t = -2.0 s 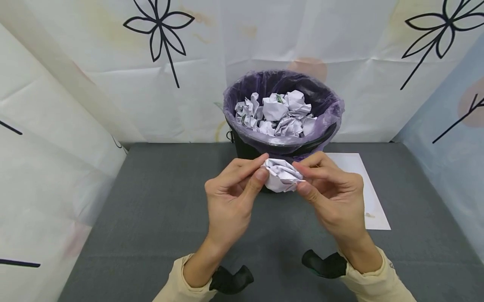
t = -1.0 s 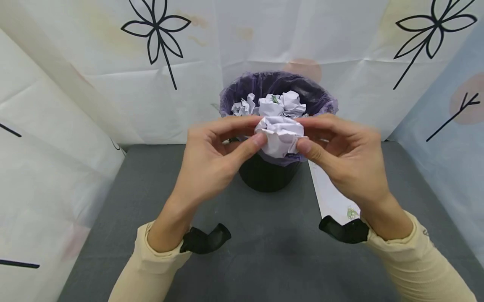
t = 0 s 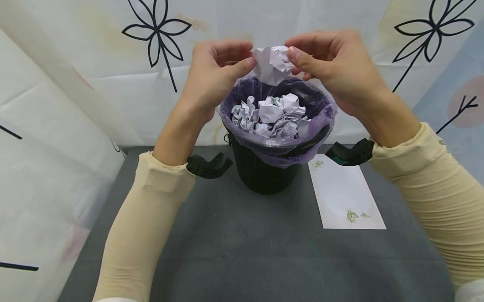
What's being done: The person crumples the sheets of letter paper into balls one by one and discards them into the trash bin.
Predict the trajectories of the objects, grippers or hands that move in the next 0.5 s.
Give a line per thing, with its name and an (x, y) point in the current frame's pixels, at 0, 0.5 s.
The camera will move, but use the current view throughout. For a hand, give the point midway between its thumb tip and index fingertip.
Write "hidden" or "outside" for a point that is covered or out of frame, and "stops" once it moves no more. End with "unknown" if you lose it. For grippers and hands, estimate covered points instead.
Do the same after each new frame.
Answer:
left hand: (254, 54) (245, 66)
right hand: (286, 51) (293, 69)

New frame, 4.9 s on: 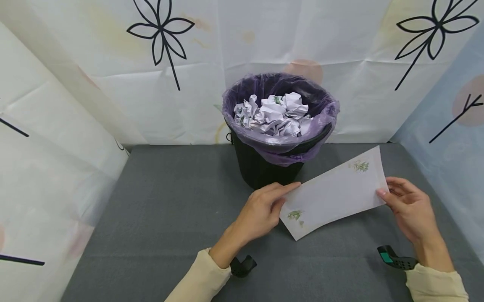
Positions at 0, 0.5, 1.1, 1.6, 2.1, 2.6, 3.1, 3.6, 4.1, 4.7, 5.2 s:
white letter paper with green floral print: (335, 194) (315, 194) (295, 180) (279, 183) (285, 175) (286, 175) (286, 176) (283, 179) (278, 190) stops
left hand: (290, 192) (255, 185) (237, 176) (240, 173) (244, 172) (258, 173) (274, 181) (277, 188) (269, 189) (269, 185) (271, 186)
right hand: (380, 187) (365, 190) (359, 193) (313, 198) (307, 183) (303, 176) (303, 176) (293, 179) (300, 207) (299, 210) (299, 200)

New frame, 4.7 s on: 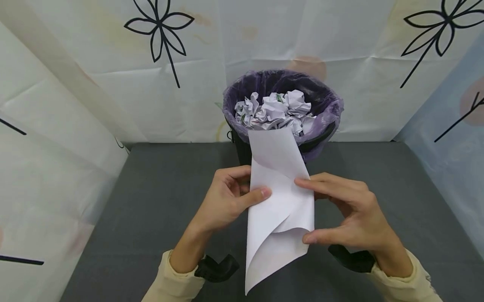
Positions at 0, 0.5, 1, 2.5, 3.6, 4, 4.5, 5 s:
white letter paper with green floral print: (279, 200) (281, 201) (287, 186) (286, 173) (283, 166) (284, 177) (289, 186) (290, 183)
left hand: (270, 186) (272, 186) (270, 184) (278, 175) (273, 163) (280, 178) (282, 182) (282, 171)
right hand: (302, 213) (301, 202) (302, 190) (302, 187) (304, 177) (300, 185) (307, 184) (306, 185)

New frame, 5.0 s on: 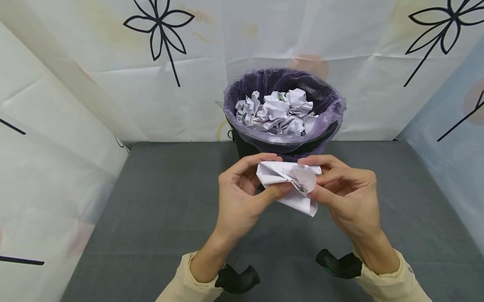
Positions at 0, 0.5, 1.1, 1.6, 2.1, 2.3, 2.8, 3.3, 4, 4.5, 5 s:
white letter paper with green floral print: (291, 184) (294, 176) (293, 175) (287, 172) (295, 179) (295, 181) (297, 188) (300, 188) (306, 187) (304, 188) (297, 177)
left hand: (284, 172) (282, 162) (288, 167) (285, 163) (279, 164) (282, 170) (290, 180) (294, 183) (292, 184) (298, 189) (292, 174)
right hand: (308, 186) (307, 166) (308, 171) (309, 173) (324, 184) (321, 192) (311, 184) (312, 188) (314, 182) (310, 182) (309, 176)

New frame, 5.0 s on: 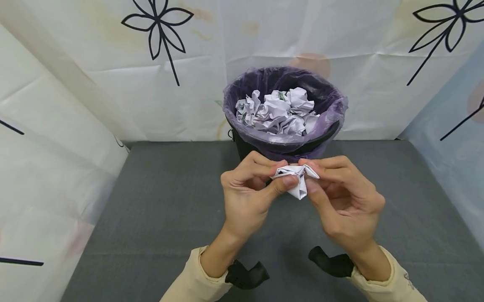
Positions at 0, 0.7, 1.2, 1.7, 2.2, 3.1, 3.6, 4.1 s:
white letter paper with green floral print: (297, 179) (288, 176) (292, 179) (301, 180) (296, 186) (288, 167) (293, 172) (282, 108)
left hand: (293, 175) (275, 160) (278, 166) (291, 180) (292, 186) (281, 161) (292, 167) (273, 110)
right hand: (310, 178) (299, 185) (300, 185) (314, 185) (308, 200) (298, 179) (308, 176) (297, 111)

